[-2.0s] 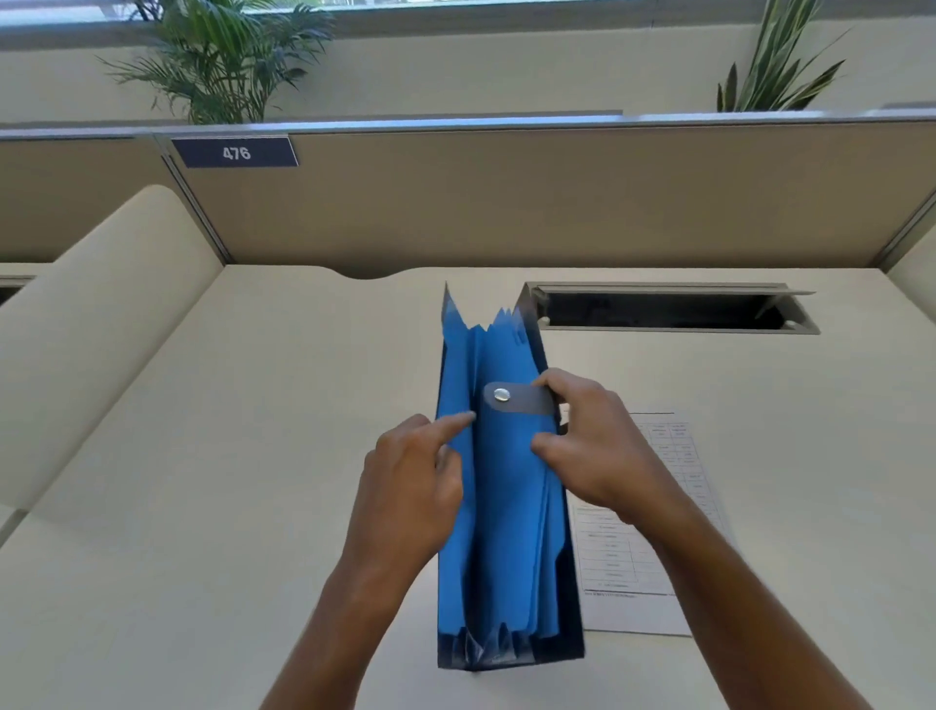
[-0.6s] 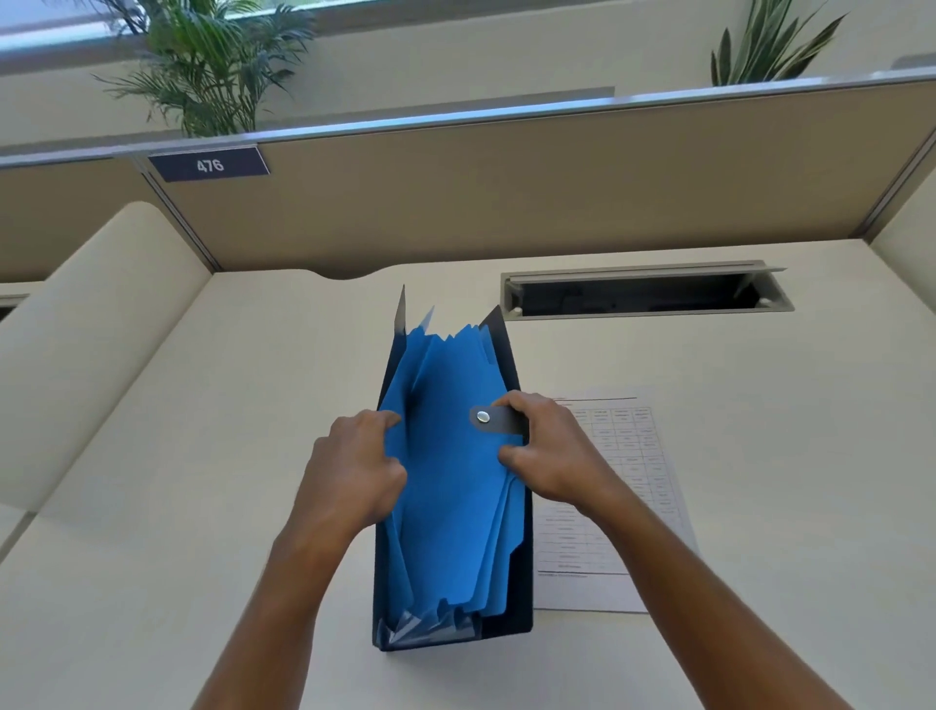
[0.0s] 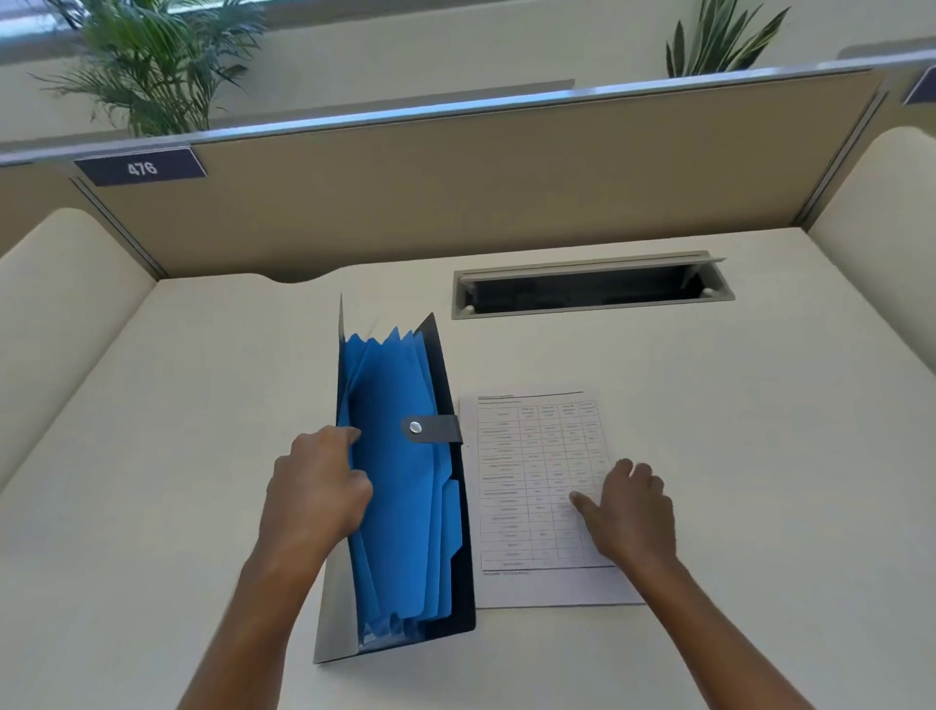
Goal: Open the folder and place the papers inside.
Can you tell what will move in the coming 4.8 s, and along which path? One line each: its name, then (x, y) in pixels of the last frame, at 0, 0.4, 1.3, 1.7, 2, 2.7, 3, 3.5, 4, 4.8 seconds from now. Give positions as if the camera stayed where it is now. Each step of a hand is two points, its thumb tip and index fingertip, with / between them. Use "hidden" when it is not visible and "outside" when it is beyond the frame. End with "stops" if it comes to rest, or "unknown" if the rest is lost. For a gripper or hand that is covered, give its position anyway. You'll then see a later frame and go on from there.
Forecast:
black accordion folder with blue dividers: (398, 490) (408, 499) (390, 493) (373, 486) (365, 491) (369, 508) (343, 533) (347, 531) (361, 521) (410, 477)
white printed papers: (544, 495) (546, 491) (541, 491) (523, 486) (543, 438) (529, 335) (460, 432) (452, 453) (416, 454) (381, 455)
left hand: (346, 473)/(351, 422) (361, 485)/(378, 467) (342, 474)/(351, 422) (325, 468)/(336, 412) (319, 471)/(343, 414) (322, 458)/(339, 407) (345, 436)/(356, 399) (355, 433)/(350, 375) (364, 428)/(360, 375) (351, 426)/(354, 365)
right hand: (575, 489)/(620, 476) (573, 495)/(624, 458) (569, 495)/(593, 484) (571, 489)/(569, 476) (591, 463)/(590, 439) (593, 357)/(597, 314) (526, 427)/(502, 412) (513, 438)/(486, 424) (462, 438)/(439, 437) (385, 447)/(384, 439)

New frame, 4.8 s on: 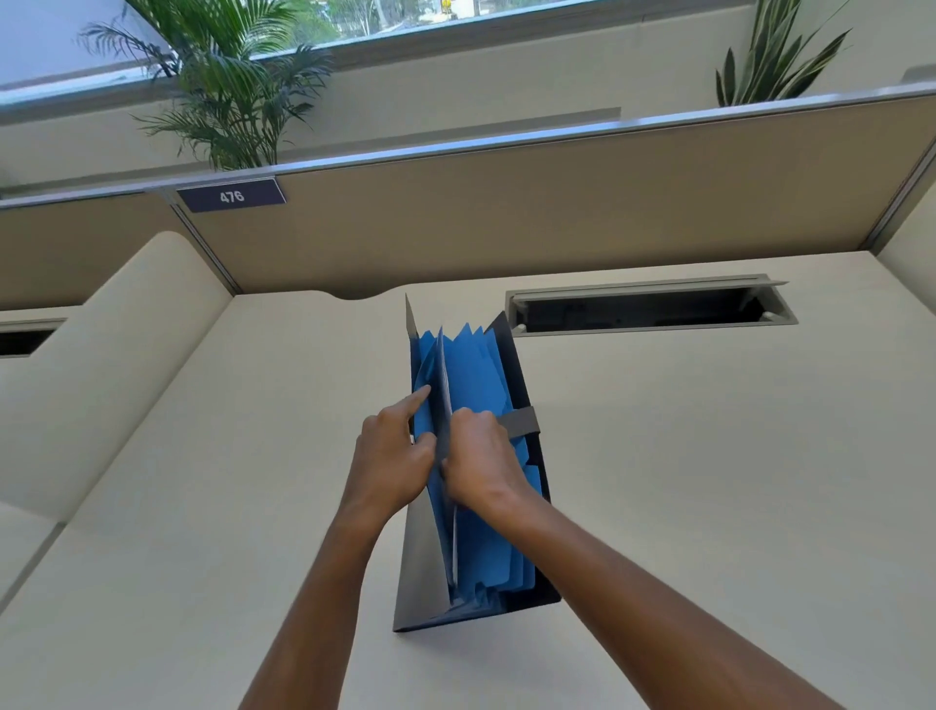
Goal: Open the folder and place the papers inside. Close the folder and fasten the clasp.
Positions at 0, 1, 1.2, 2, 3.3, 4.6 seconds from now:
black accordion folder with blue dividers: (475, 483) (506, 489) (486, 498) (493, 517) (490, 515) (498, 511)
white printed papers: (448, 461) (524, 482) hidden hidden hidden hidden
left hand: (422, 432)/(425, 375) (494, 432)/(479, 370) (551, 463)/(538, 453) (554, 523)/(538, 491) (555, 520)/(537, 486) (439, 504)/(400, 492)
right hand: (452, 453)/(453, 445) (568, 449)/(573, 487) (575, 470)/(574, 504) (569, 492)/(560, 466) (590, 534)/(566, 495) (567, 479)/(585, 505)

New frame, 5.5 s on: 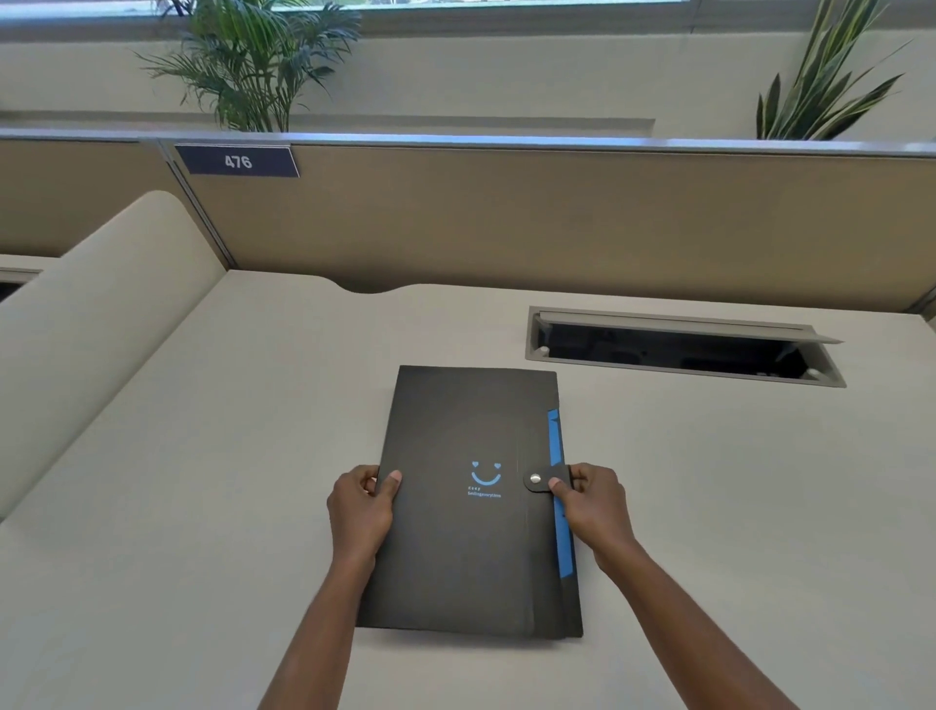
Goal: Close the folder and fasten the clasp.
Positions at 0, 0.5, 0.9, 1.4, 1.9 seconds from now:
black accordion folder with blue dividers: (474, 495) (436, 418) (436, 395) stops
left hand: (395, 473)/(391, 482) (361, 397)/(362, 403) (369, 372)/(364, 378) (375, 380)/(368, 387) (373, 378)/(363, 383)
right hand: (553, 480)/(555, 487) (508, 410)/(506, 416) (499, 386)/(506, 394) (504, 386)/(511, 394) (527, 406)/(542, 401)

